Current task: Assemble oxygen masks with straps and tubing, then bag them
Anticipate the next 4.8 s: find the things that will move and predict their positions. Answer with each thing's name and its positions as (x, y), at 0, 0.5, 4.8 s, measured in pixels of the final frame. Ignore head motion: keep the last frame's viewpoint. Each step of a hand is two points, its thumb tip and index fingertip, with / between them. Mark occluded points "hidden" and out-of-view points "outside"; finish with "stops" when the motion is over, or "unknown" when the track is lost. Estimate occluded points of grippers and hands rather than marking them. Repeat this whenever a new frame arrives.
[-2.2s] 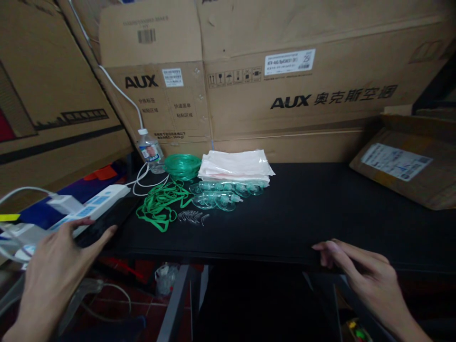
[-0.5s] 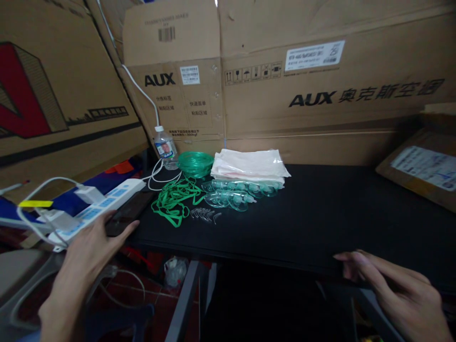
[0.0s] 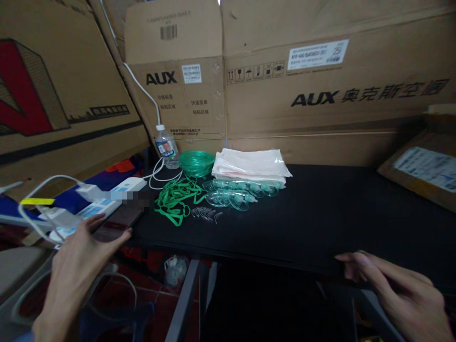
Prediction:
black smartphone: (123, 219) (117, 218) (128, 208)
right hand: (350, 261)/(339, 267) (349, 261)/(338, 267) (298, 276)/(290, 278)

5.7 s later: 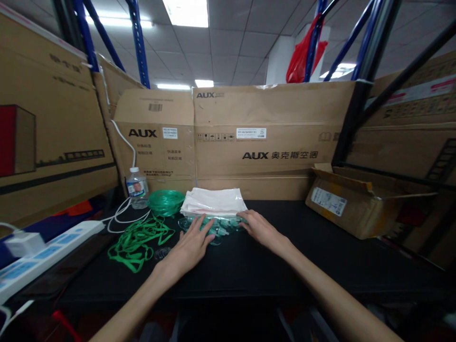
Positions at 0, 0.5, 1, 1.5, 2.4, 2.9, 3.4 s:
clear green oxygen mask: hidden (248, 221) (257, 226) (241, 254) stops
left hand: (213, 235)/(215, 220) (223, 236)/(233, 221) (223, 234)/(235, 221) (230, 249)/(235, 239) unknown
right hand: (237, 226)/(235, 218) (243, 223)/(241, 215) (257, 227)/(253, 221) (245, 258)/(238, 245) (256, 257)/(250, 243) unknown

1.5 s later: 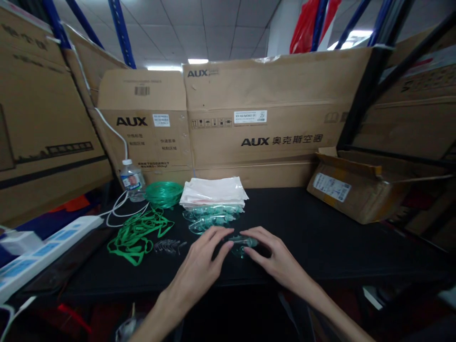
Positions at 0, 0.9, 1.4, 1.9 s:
right hand: (246, 249)/(238, 237) (256, 247)/(250, 233) unknown

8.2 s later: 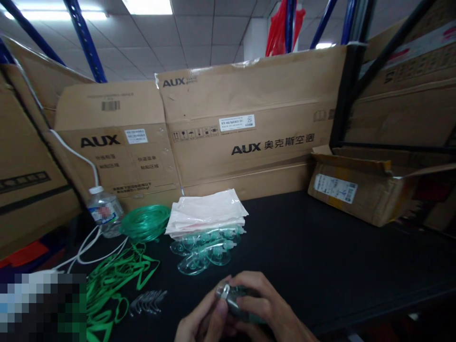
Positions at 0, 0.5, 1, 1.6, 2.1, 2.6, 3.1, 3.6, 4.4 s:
clear green oxygen mask: (237, 300) (231, 300) (230, 304) (227, 308) (224, 300) (226, 298) (226, 296) (226, 296) (214, 288)
metal nose clip: (225, 292) (239, 290) (227, 291) (221, 296) (220, 295) (223, 296) (224, 293) (225, 292) (211, 289)
right hand: (241, 323)/(230, 307) (235, 323)/(226, 283) (224, 307)/(217, 296) (224, 300)/(216, 302) (226, 303)/(215, 298) (230, 302)/(224, 310) (230, 306)/(223, 310) (229, 303)/(222, 307) (218, 295)/(209, 291)

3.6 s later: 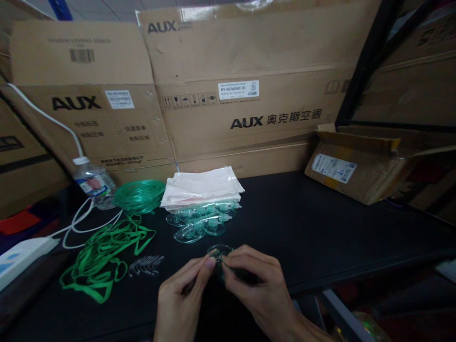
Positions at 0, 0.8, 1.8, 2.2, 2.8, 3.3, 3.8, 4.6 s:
clear green oxygen mask: (220, 261) (208, 255) (212, 255) (213, 255) (224, 267) (225, 270) (227, 266) (226, 261)
metal nose clip: (219, 258) (205, 256) (210, 257) (212, 258) (215, 260) (209, 263) stops
left hand: (214, 264)/(220, 255) (202, 255)/(207, 248) (208, 258)/(212, 253) (209, 259)/(213, 255) (210, 261)/(209, 245) (214, 258)/(220, 272) (216, 263)/(219, 265) (215, 263)/(219, 264)
right hand: (223, 267)/(216, 271) (212, 261)/(203, 258) (219, 265)/(205, 261) (221, 267)/(206, 262) (220, 265)/(217, 264) (221, 238)/(213, 244) (228, 276)/(221, 253) (229, 283)/(223, 252)

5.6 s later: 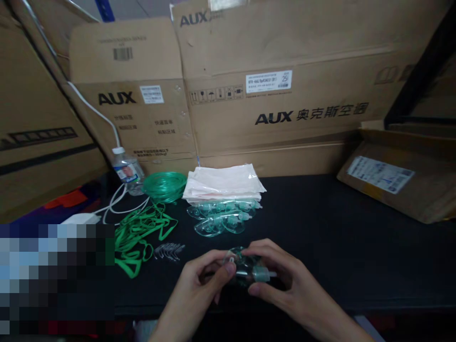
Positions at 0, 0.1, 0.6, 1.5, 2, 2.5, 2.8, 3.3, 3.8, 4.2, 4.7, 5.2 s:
clear green oxygen mask: (247, 268) (245, 266) (242, 263) (270, 239) (284, 237) (286, 237) (282, 236) (268, 240) (267, 241) (266, 242) (263, 247) (259, 250)
green elastic strap: hidden hidden hidden (202, 153) (235, 257) (240, 252) (234, 246) (221, 238) stops
metal nose clip: (232, 261) (230, 261) (228, 260) (262, 228) (276, 227) (279, 227) (276, 226) (262, 228) (260, 228) (260, 229) (259, 234) hidden
left hand: (236, 262)/(240, 259) (236, 263)/(240, 260) (171, 229)/(166, 233) (182, 142)/(187, 151) (225, 252)/(219, 254) (243, 309)/(275, 310) (261, 286)/(274, 287) (249, 255)/(260, 248) (250, 260)/(259, 259) (249, 257)/(257, 258) (251, 259)/(260, 260) (252, 261)/(259, 261)
right hand: (245, 287)/(239, 259) (244, 285)/(237, 260) (245, 277)/(237, 256) (284, 238)/(268, 226) (296, 236)/(283, 224) (299, 236)/(285, 225) (294, 235)/(280, 229) (279, 230)/(262, 234) (274, 240)/(261, 234) (273, 240)/(262, 235) (267, 250)/(261, 242) (264, 264)/(259, 255)

